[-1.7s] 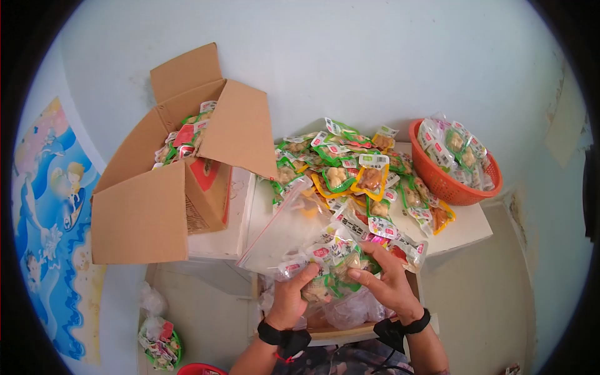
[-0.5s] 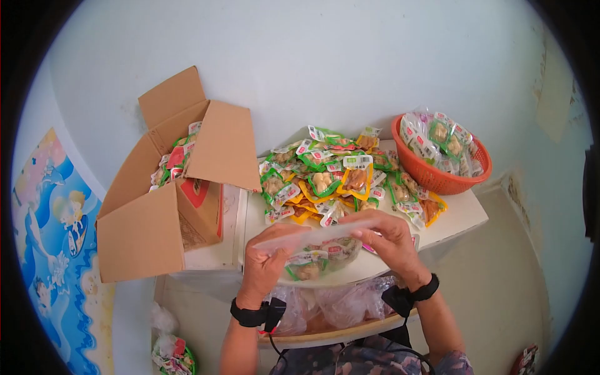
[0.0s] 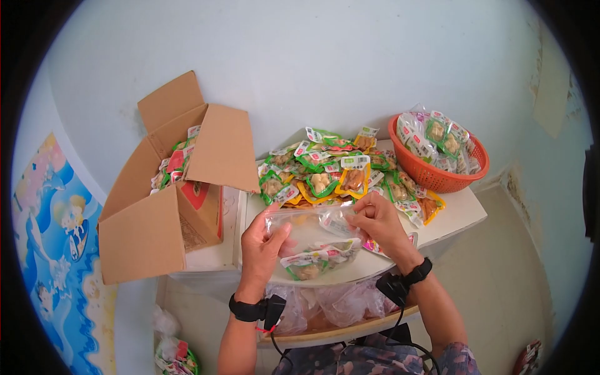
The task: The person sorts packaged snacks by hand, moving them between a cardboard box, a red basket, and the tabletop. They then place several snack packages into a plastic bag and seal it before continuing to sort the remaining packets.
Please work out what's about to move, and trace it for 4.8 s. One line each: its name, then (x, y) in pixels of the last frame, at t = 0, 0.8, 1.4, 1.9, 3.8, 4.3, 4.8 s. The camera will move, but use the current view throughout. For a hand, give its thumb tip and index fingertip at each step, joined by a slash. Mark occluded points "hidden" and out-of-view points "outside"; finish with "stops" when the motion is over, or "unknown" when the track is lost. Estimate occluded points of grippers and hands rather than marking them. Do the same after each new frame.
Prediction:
clear zip bag filled with snack packets: (317, 247) (315, 260) (308, 257) (309, 257) hidden (447, 144) (447, 144)
left hand: (287, 224)/(278, 205) (282, 264)/(296, 241) (286, 255)/(280, 234) (321, 246)/(314, 246) unknown
right hand: (349, 216)/(354, 212) (356, 255)/(350, 246) (344, 269)/(348, 247) (343, 268)/(345, 246) unknown

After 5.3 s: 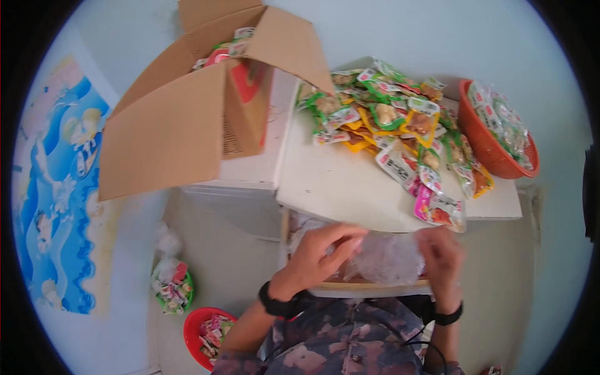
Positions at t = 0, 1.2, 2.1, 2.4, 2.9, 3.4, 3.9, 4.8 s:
clear zip bag with red seal line: (386, 257) (439, 236) (392, 255) (384, 256) (355, 262) (380, 258) (384, 252) (362, 247)
crumpled clear plastic bag: (302, 234) (327, 241) (304, 238) stops
left hand: (356, 249)/(364, 230) (348, 227)/(348, 203) (365, 244)/(368, 227) (329, 256)/(333, 253) (327, 245)/(328, 242) (329, 234)/(322, 210) (324, 263)/(322, 229) (293, 219)/(306, 210)
right hand: (422, 242)/(422, 238) (475, 217)/(472, 221) (437, 231)/(438, 230) (448, 221)/(446, 225) (420, 248)/(432, 220) (443, 225)/(432, 230) (448, 217)/(440, 219) (443, 237)/(440, 227)

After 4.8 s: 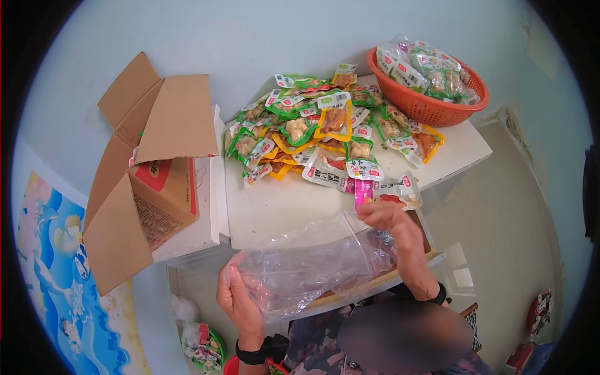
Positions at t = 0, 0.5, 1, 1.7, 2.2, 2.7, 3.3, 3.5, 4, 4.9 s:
clear zip bag with red seal line: (305, 267) (308, 252) (300, 247) (277, 215) (270, 212) (263, 215) (262, 218) (263, 218) (262, 217) (301, 218)
green-edged snack packet: (297, 129) (297, 129) (297, 129) (297, 129) (297, 129) (297, 129) (297, 129) (294, 132) (323, 134) (356, 225)
silver packet with red snack: (396, 193) (396, 193) (396, 193) (392, 192) (407, 141) (394, 142) (401, 155) stops
left hand: (229, 267)/(243, 254) (236, 246)/(245, 246) (310, 235)/(300, 216) (334, 217)/(312, 212) (323, 219)/(312, 221) (313, 220)/(307, 222) (310, 218)/(305, 221) (309, 220)/(303, 222) (307, 219)/(303, 220) (344, 227)/(341, 224)
right hand: (373, 233)/(368, 224) (364, 228)/(366, 231) (319, 211)/(317, 199) (394, 207)/(387, 188) (399, 160)/(394, 143) (376, 159)/(383, 152) (314, 131)/(305, 118) (301, 136)/(282, 130) (325, 146)/(312, 124) (353, 227)/(351, 204)

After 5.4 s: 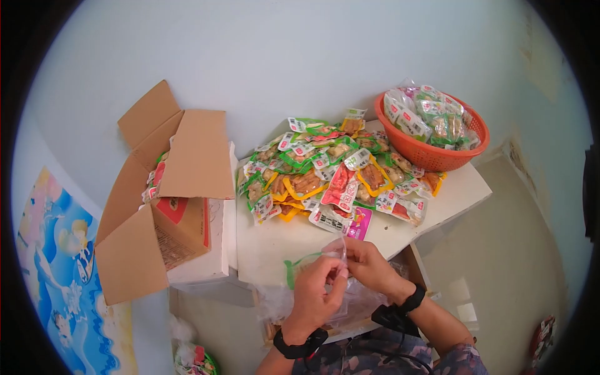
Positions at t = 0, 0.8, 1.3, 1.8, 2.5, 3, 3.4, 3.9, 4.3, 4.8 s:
clear zip bag with red seal line: (305, 272) (297, 250) (303, 266) (306, 257) (313, 251) (312, 242) (300, 243) (290, 244) (303, 244) (320, 245)
green-edged snack packet: (307, 272) (299, 253) (299, 262) (297, 251) (303, 243) (303, 240) (299, 238) (295, 239) (302, 236) (304, 235)
green-edged snack packet: (256, 191) (256, 191) (256, 191) (256, 191) (256, 191) (256, 191) (256, 191) (257, 204) (293, 197) (405, 247)
left hand: (344, 273)/(343, 268) (313, 297)/(309, 290) (342, 301)/(346, 300) (352, 299)/(356, 300) (315, 289)/(305, 275) (310, 275)/(299, 258) (307, 274)/(297, 258) (304, 279)/(294, 269) (303, 276)/(297, 254) (346, 277)/(331, 258)
right hand: (335, 268)/(324, 250) (316, 259)/(315, 247) (315, 277)/(315, 268) (309, 254)/(309, 237) (326, 250)/(312, 234) (358, 252)/(348, 246) (304, 190)/(312, 191) (263, 204)/(273, 193) (315, 183)/(322, 185) (431, 243)/(436, 244)

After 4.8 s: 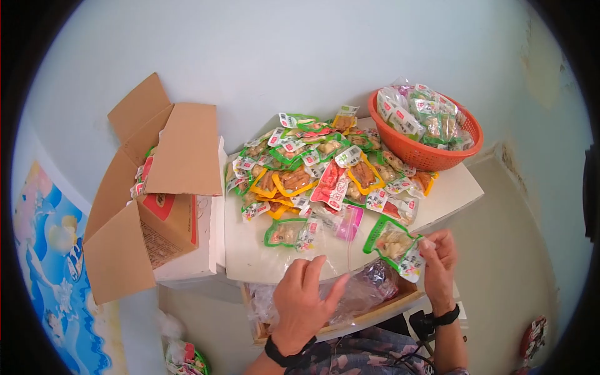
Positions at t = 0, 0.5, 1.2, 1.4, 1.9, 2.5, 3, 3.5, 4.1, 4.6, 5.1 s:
clear zip bag with red seal line: (309, 244) (316, 245) (302, 258) (304, 255) (312, 250) (312, 250) (312, 250) (312, 250) (315, 252) (314, 250) (315, 247)
green-edged snack packet: (396, 247) (358, 261) (281, 268) (277, 268) (289, 267) stops
green-edged snack packet: hidden hidden hidden hidden hidden (238, 201) (280, 252) (335, 364) (403, 280) (345, 255) (301, 235)
left hand: (336, 276)/(321, 257) (340, 262)/(340, 258) (344, 273)/(341, 267) (336, 272)/(333, 266) (274, 231)/(262, 219) (248, 221)/(245, 211) (226, 233)/(230, 233) (363, 335)/(376, 330) (353, 282)/(345, 259) (348, 271)/(350, 264) (359, 274)/(360, 267)
right hand: (423, 243)/(428, 244) (379, 253)/(380, 247) (308, 267)/(295, 253) (318, 263)/(307, 245) (386, 252)/(380, 248) (403, 260)/(396, 256) (399, 265)/(393, 260) (375, 354)/(362, 341) (430, 271)/(429, 272) (369, 258)/(370, 256) (322, 242)/(322, 234)

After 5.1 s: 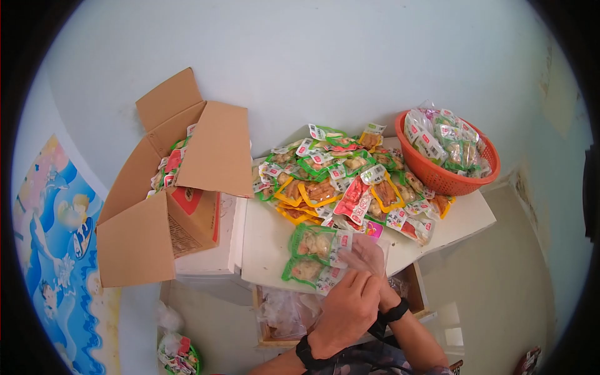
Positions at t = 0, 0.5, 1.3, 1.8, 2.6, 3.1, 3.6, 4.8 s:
green-edged snack packet: (310, 273) (296, 266) (314, 271) (314, 271) (314, 271) (314, 271) (304, 268) hidden
green-edged snack packet: hidden hidden (272, 167) (264, 163) (423, 275) (401, 289) (350, 274) (305, 272)
left hand: (375, 287)/(378, 281) (343, 261)/(339, 254) (281, 175)/(271, 161) (272, 169)/(270, 168) (413, 318)/(425, 309) (373, 294)/(369, 277) (367, 298)/(372, 288) (370, 305)/(372, 294)
right hand: (341, 254)/(342, 246) (379, 267)/(378, 256) (429, 285)/(425, 277) (424, 283)/(420, 274) (427, 291)/(426, 270) (413, 294)/(412, 286) (368, 274)/(361, 269) (343, 270)/(341, 267)

